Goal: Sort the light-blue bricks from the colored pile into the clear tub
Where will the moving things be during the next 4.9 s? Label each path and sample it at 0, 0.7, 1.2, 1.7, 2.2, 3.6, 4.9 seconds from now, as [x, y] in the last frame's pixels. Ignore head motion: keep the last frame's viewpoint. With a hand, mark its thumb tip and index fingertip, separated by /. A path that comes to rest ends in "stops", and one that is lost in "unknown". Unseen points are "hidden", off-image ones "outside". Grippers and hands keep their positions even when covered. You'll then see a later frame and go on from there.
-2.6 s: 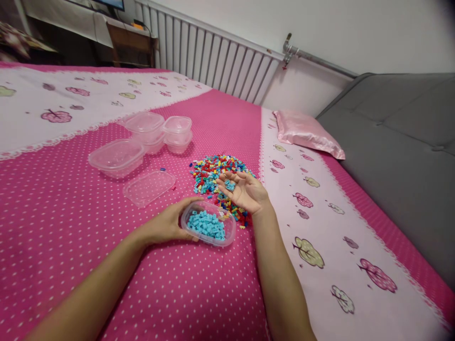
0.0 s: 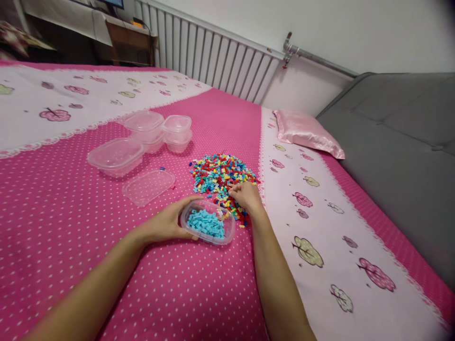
right hand: [230, 192]/[229, 195] [230, 192]/[229, 194] [247, 177]/[244, 177] [226, 194]/[224, 194] [227, 194]/[226, 196] [224, 187]/[228, 196] [232, 183]/[232, 184]

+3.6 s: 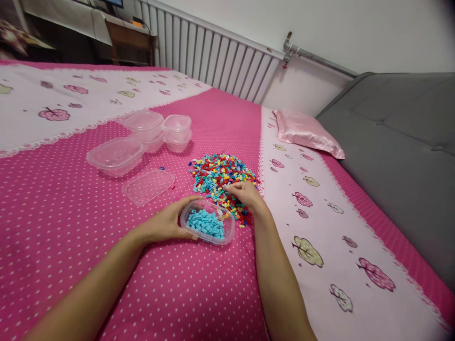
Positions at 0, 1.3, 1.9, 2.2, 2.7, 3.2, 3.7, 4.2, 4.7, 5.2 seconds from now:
right hand: [223, 186]/[228, 196] [232, 183]/[232, 184] [230, 186]/[230, 186] [228, 187]/[228, 186] [228, 187]/[227, 186] [246, 176]/[247, 178] [218, 196]/[219, 193] [218, 185]/[220, 187] [243, 172]/[240, 170] [217, 193]/[214, 190]

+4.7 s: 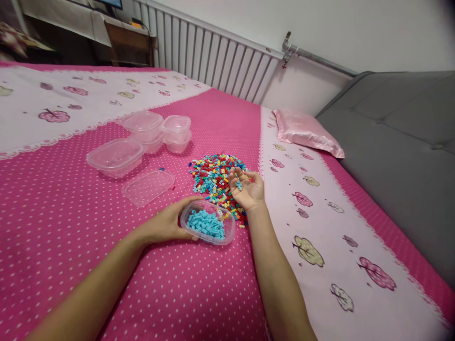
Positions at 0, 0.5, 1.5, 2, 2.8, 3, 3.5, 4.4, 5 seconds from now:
clear plastic tub: [208, 223] [208, 223] [208, 227] [207, 228] [208, 228] [207, 228] [208, 227] [208, 227] [199, 227]
left hand: [198, 239]/[204, 201] [198, 238]/[204, 200] [197, 243]/[203, 203] [196, 244]/[204, 204] [198, 244]/[205, 204] [197, 244]/[205, 205] [197, 244]/[204, 205] [197, 245]/[205, 204] [188, 244]/[200, 204]
right hand: [243, 173]/[240, 170] [217, 194]/[214, 190] [219, 192]/[220, 193] [217, 199]/[216, 202] [210, 202]/[209, 197] [210, 205]/[209, 200] [217, 188]/[217, 186] [209, 185]/[202, 193] [243, 226]/[243, 209]

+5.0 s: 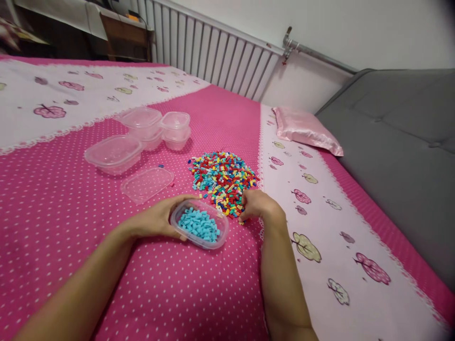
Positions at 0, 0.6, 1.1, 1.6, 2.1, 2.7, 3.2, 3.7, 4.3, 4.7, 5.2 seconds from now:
right hand: [242, 223]/[242, 206] [227, 191]/[225, 189] [234, 212]/[230, 206] [222, 204]/[217, 200] [240, 197]/[236, 191] [243, 198]/[231, 191] [234, 207]/[230, 201] [240, 181]/[244, 176] [238, 202]/[236, 199] [244, 205]/[237, 197] [241, 201]/[235, 193]

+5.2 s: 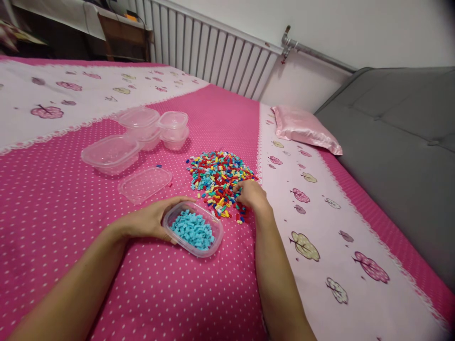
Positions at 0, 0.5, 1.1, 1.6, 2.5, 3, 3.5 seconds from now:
right hand: [239, 201]/[234, 192] [241, 203]/[238, 197] [234, 196]/[233, 193] [245, 176]/[249, 176] [249, 209]/[250, 205] [241, 208]/[247, 202] [241, 206]/[243, 203]

